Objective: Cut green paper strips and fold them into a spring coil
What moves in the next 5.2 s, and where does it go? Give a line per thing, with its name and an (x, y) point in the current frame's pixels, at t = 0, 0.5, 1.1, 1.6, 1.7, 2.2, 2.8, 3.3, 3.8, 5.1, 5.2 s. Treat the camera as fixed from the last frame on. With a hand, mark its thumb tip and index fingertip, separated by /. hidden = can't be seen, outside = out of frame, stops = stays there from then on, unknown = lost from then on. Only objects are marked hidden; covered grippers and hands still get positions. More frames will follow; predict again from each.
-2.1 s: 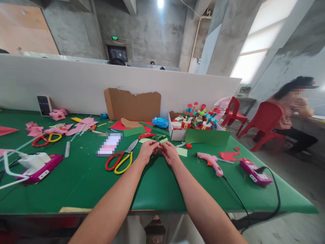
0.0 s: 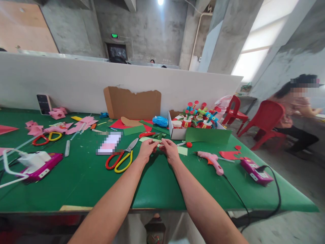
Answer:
left hand: (161, 141)/(156, 145) (161, 141)/(156, 144) (161, 141)/(156, 145) (156, 136)/(156, 140) (154, 134)/(155, 139) (156, 136)/(154, 141) (163, 141)/(160, 142) stops

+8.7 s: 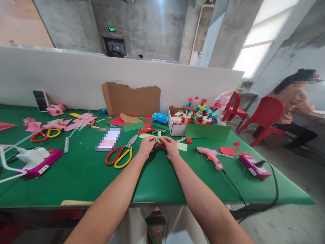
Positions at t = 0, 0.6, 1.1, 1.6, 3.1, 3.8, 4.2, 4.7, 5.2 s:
right hand: (159, 137)/(160, 137) (159, 136)/(161, 137) (159, 137)/(160, 137) (158, 139)/(159, 137) (157, 138)/(161, 140) (159, 137)/(163, 139) (158, 138)/(161, 139) (167, 132)/(167, 135) (159, 137)/(162, 138)

